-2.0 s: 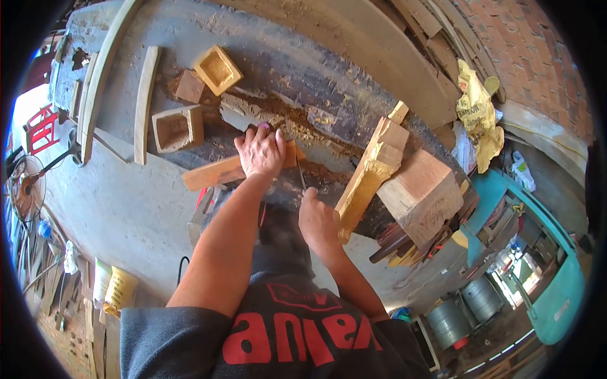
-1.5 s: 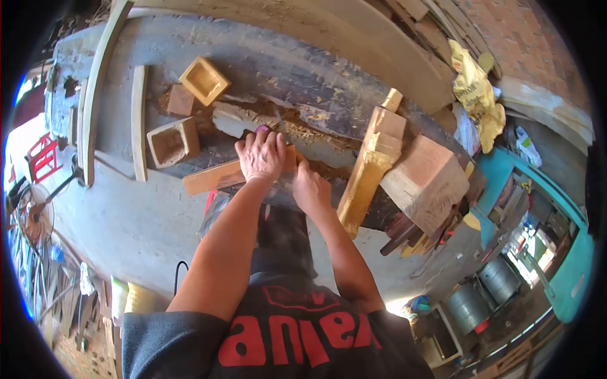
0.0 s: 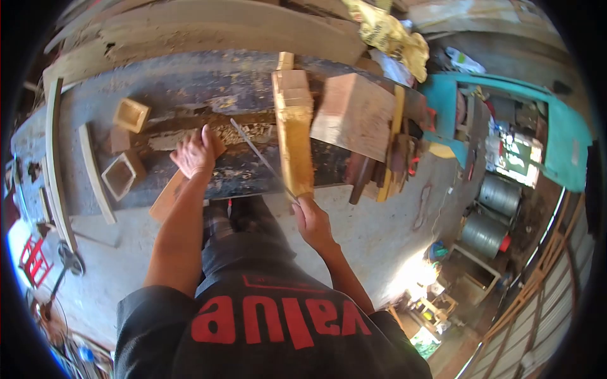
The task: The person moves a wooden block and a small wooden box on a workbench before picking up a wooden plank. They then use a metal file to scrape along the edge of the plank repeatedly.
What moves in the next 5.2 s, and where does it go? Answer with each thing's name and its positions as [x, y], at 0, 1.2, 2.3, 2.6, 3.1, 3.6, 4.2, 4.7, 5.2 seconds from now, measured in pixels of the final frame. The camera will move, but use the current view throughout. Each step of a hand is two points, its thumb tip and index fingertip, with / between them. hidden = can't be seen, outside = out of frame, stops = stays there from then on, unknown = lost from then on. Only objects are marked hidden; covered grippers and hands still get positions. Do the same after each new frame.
reddish-brown flat plank: [184, 178] [187, 174] [79, 181] stops
short pale plank with a dark knot: [47, 189] [47, 189] [47, 189] [53, 197] [37, 187] [74, 175] [95, 167] [88, 172] [92, 175]
left hand: [207, 128]/[199, 133] [208, 185]/[193, 163] [52, 184]/[46, 185] [54, 197]/[48, 197] [32, 197]/[39, 184] [74, 179]/[79, 181] [102, 178]/[81, 170] [94, 179]/[77, 168] [72, 190]/[56, 196]
right hand: [297, 206]/[299, 203] [379, 178]/[386, 175] [197, 212]/[195, 202] [201, 218]/[200, 209] [176, 216]/[174, 207] [180, 218]/[177, 211] [189, 222]/[187, 216] [230, 218]/[230, 213] [249, 213]/[249, 207]

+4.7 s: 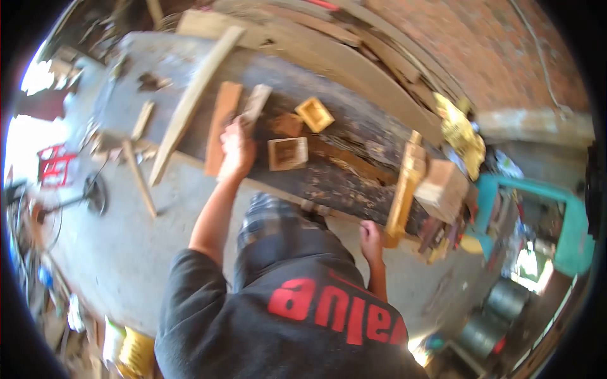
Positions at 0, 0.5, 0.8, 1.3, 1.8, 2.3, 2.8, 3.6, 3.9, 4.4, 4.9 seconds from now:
long curved pale plank: [191, 98] [191, 98] [193, 96] [202, 101] [202, 101] [202, 101] [200, 89] [354, 133] [382, 173] [339, 181] [335, 184]
pale hollow wooden box: [287, 153] [287, 153] [287, 153] [287, 153] [289, 153] [254, 65] [249, 64] stops
small yellow wooden box: [314, 115] [314, 115] [314, 115] [314, 115] [315, 114] [311, 87] [280, 82] stops
left hand: [247, 138]/[240, 117] [211, 130]/[185, 122] [200, 122]/[176, 107] [235, 118]/[213, 99] [291, 172]/[291, 132] [248, 83]/[254, 51] [203, 114]/[183, 109] [334, 145]/[361, 152] [375, 186]/[386, 152] [327, 188]/[342, 166] [318, 189]/[329, 165]
right hand: [362, 227]/[363, 224] [372, 229]/[372, 226] [361, 230]/[362, 227] [353, 229]/[354, 225] [319, 133]/[337, 112] [307, 97]/[328, 80] [314, 137]/[321, 123] [320, 182]/[346, 165] [329, 175]/[349, 176] [388, 238]/[391, 236] [441, 229]/[445, 230]

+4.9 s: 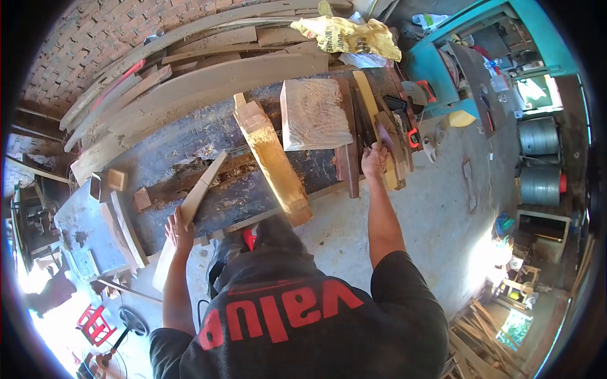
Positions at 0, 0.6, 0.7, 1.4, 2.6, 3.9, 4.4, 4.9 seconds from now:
long thin metal file: hidden [329, 109] [287, 126] [201, 193] [200, 191] [195, 187] [190, 183] [193, 187]
long curved pale plank: [184, 218] [177, 226] stops
left hand: [190, 227]/[176, 205] [192, 200]/[183, 196] [193, 194]/[186, 190] [191, 193]/[193, 194] stops
right hand: [365, 149]/[373, 146] [338, 161]/[338, 163] [310, 173]/[312, 176] [231, 214]/[236, 212] [224, 216]/[227, 212] [220, 213]/[225, 212] [206, 200]/[212, 199] [216, 211]/[222, 211]

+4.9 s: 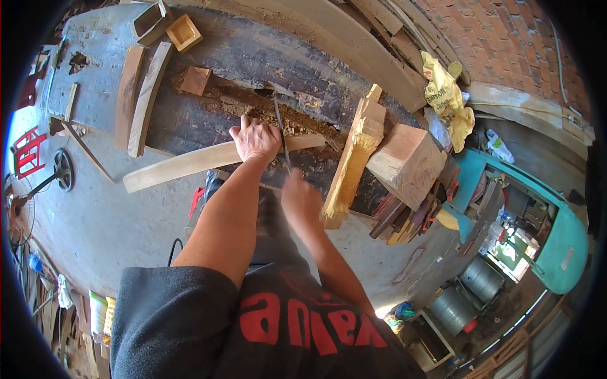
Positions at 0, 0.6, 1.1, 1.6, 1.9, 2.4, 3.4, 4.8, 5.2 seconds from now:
long thin metal file: [282, 133] [281, 127] [280, 125] [283, 138] [279, 124] [282, 135] [279, 121] [281, 124] [280, 116]
right hand: [290, 180]/[294, 183] [287, 167]/[292, 170] [285, 162]/[290, 165] [293, 183]/[296, 186] [287, 162]/[292, 164] [291, 181]/[295, 181] [288, 165]/[290, 166] [288, 171]/[291, 171] [286, 162]/[288, 161]

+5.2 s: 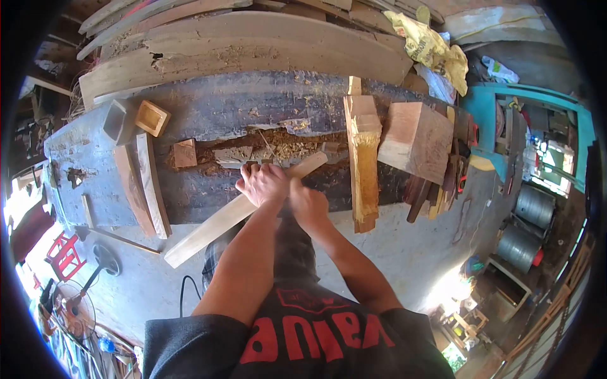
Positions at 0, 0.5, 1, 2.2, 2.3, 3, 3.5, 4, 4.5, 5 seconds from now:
long thin metal file: [273, 154] [272, 156] [283, 172] [284, 171] [274, 157] [280, 166] [271, 155] [279, 164] [280, 166] [271, 154]
right hand: [297, 194]/[299, 192] [296, 193]/[298, 192] [307, 212]/[311, 212] [310, 216]/[315, 214] [295, 195]/[300, 193] [310, 211]/[313, 210] [291, 190]/[297, 190] [304, 206]/[308, 206] [309, 212]/[312, 211] [296, 192]/[299, 191]

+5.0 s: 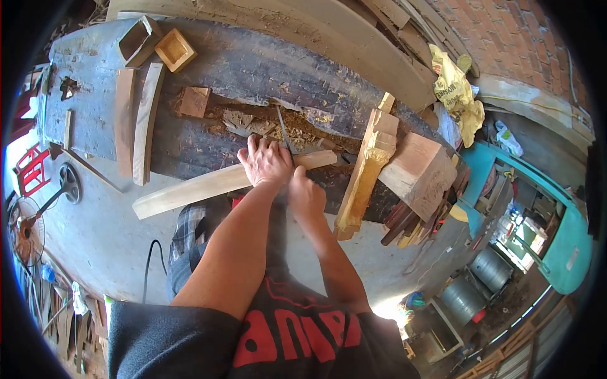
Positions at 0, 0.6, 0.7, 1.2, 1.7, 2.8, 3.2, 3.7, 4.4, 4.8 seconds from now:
long thin metal file: [285, 135] [292, 161] [289, 147] [287, 141] [292, 155] [282, 221] [314, 230] [300, 223] [330, 254] [306, 199]
long curved pale plank: [233, 177] [233, 177] [234, 177] [234, 177] [234, 176] [232, 173] [227, 173] stops
left hand: [280, 147]/[275, 150] [278, 146]/[275, 149] [279, 147]/[275, 149] [280, 147]/[276, 148] [280, 146]/[275, 150] [281, 146]/[273, 150] [288, 175]/[279, 157] [201, 254]/[201, 246] [281, 268]/[284, 261] [281, 184]/[274, 169]
right hand: [296, 182]/[299, 182] [303, 211]/[307, 212] [300, 196]/[304, 198] [296, 189]/[301, 191] [302, 210]/[307, 212] [301, 250]/[305, 249] [300, 267]/[304, 268] [301, 251]/[306, 250] [304, 270]/[298, 266] [300, 232]/[303, 232]

